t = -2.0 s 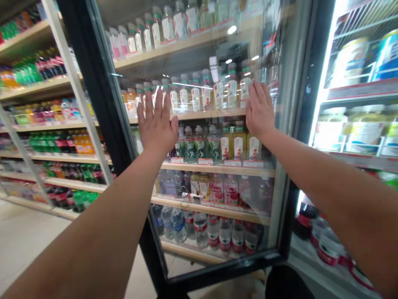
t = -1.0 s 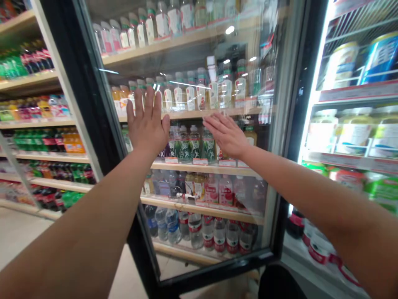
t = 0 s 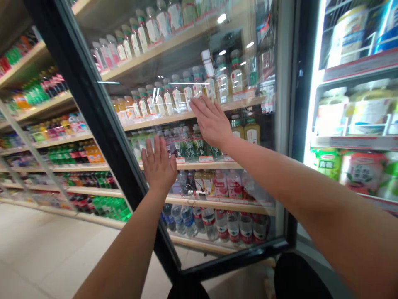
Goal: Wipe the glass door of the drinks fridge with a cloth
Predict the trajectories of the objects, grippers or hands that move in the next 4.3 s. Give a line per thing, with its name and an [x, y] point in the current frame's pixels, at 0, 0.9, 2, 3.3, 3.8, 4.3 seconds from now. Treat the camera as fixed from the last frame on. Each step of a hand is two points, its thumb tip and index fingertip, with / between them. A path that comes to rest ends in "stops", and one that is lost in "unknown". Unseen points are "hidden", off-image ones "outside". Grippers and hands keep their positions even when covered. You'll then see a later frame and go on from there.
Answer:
small whitish cloth: [199, 105] [245, 105] [205, 125] [211, 132] [213, 121] [227, 100]
right hand: [202, 129]/[187, 118] [239, 124]/[230, 109] [211, 138]/[193, 131] [215, 147]/[198, 143] [217, 135]/[200, 125] [224, 118]/[213, 103]

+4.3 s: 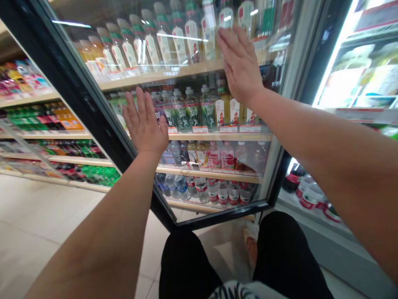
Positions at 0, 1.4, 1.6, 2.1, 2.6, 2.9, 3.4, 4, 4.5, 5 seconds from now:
small whitish cloth: [231, 40] [181, 69] [177, 72] [184, 61] [191, 51] [184, 40] [189, 39] [193, 86] [182, 71] [181, 41]
right hand: [225, 69]/[212, 46] [188, 86]/[164, 68] [186, 89]/[163, 77] [207, 61]/[191, 32] [196, 79]/[173, 55] [190, 67]/[167, 48] [196, 76]/[172, 50] [196, 103]/[176, 94] [192, 92]/[167, 80] [193, 75]/[167, 49]

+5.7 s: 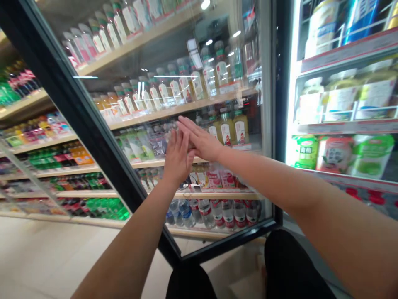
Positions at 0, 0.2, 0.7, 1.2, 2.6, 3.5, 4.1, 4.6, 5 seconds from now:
small whitish cloth: [184, 137] [189, 146] [216, 151] [187, 183] [207, 160] [216, 154] [169, 156] [179, 135] [160, 154]
left hand: [194, 154]/[188, 133] [195, 157]/[193, 145] [225, 164]/[228, 151] [190, 187]/[185, 174] [214, 168]/[221, 155] [220, 164]/[230, 153] [181, 165]/[177, 149] [193, 147]/[192, 130] [176, 163]/[168, 149]
right hand: [184, 147]/[176, 124] [218, 141]/[214, 123] [227, 142]/[225, 128] [229, 142]/[226, 128] stops

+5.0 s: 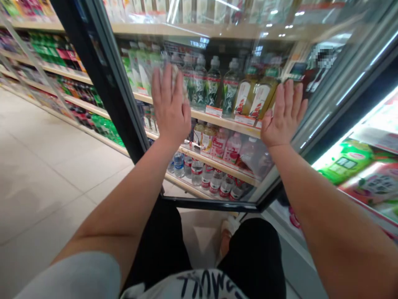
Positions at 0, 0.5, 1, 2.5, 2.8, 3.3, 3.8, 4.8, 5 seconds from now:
small whitish cloth: [168, 79] [201, 76] [170, 48] [241, 92] [235, 83] [221, 88] [205, 86] [195, 95] [185, 123]
left hand: [185, 103]/[181, 75] [212, 106]/[221, 83] [193, 80]/[188, 42] [252, 126]/[265, 99] [243, 114]/[257, 83] [227, 117]/[235, 90] [217, 118]/[224, 93] [207, 122]/[212, 98] [196, 136]/[196, 114]
right hand: [269, 111]/[278, 86] [268, 111]/[278, 86] [268, 112]/[276, 87] [272, 106]/[268, 86] [268, 110]/[268, 88] [266, 110]/[269, 89] stops

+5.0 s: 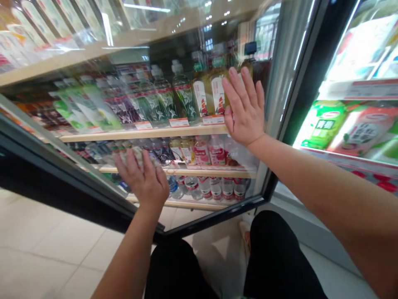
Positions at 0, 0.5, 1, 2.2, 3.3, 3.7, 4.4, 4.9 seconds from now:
small whitish cloth: [135, 160] [208, 129] [131, 153] [119, 134] [148, 134] [162, 90] [81, 132] [125, 105]
left hand: [160, 166]/[143, 146] [215, 146]/[225, 126] [160, 160]/[135, 137] [162, 145]/[136, 120] [174, 149]/[161, 123] [190, 121]/[181, 82] [132, 148]/[88, 115] [167, 130]/[152, 97]
right hand: [229, 110]/[220, 82] [228, 109]/[220, 82] [228, 110]/[220, 82] [227, 111]/[220, 82] [214, 49]/outside [215, 49]/outside stops

